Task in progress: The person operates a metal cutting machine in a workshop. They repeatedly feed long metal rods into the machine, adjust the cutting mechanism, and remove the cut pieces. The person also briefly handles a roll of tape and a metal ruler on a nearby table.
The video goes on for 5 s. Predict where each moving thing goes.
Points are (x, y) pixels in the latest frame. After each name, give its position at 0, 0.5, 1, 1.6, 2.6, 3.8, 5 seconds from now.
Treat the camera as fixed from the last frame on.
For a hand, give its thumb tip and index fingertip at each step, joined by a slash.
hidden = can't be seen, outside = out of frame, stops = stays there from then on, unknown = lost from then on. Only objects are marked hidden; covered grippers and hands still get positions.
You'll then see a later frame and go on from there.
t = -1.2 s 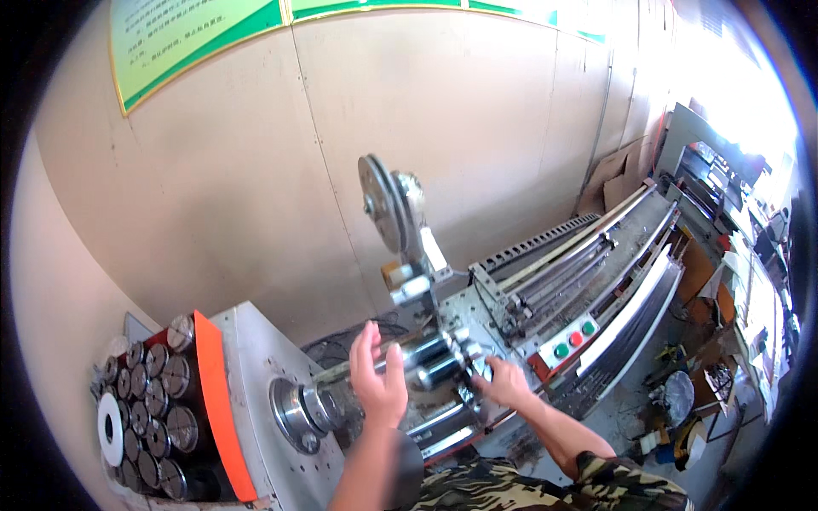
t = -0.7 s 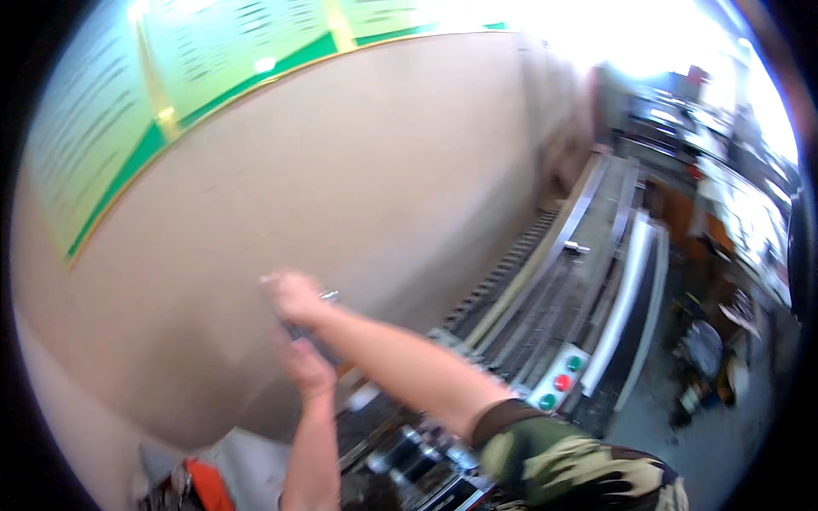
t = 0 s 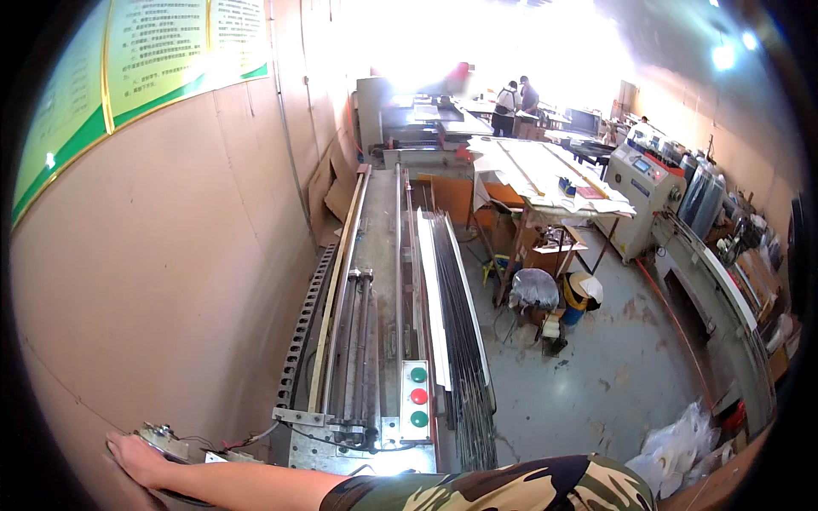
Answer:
grey perforated reel disc: hidden hidden (153, 492) (160, 493) (170, 474) hidden hidden
left hand: (156, 475)/(140, 465) (159, 489)/(147, 479) (152, 488)/(161, 484) (163, 489)/(147, 479) (150, 471)/(170, 468) unknown
right hand: (111, 445)/(115, 446) (114, 446)/(115, 442) (113, 447)/(115, 442) (114, 444)/(113, 437) (123, 434)/(122, 426) unknown

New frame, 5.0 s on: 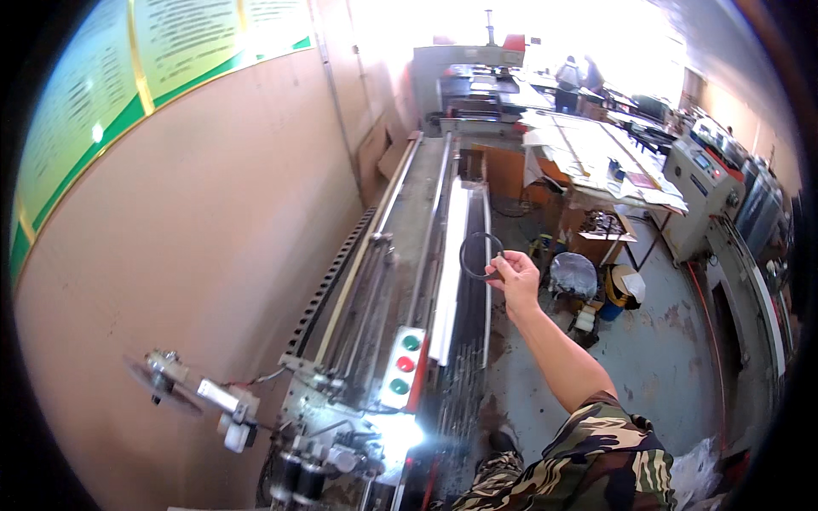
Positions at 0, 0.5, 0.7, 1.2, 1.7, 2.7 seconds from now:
thin black tape core ring: (482, 255) (561, 336) (561, 390) hidden hidden hidden
right hand: (497, 259)/(498, 255) (563, 334)/(564, 337) (559, 378)/(562, 381) (514, 182)/(522, 184) (640, 406)/(638, 411) (652, 440)/(644, 439)

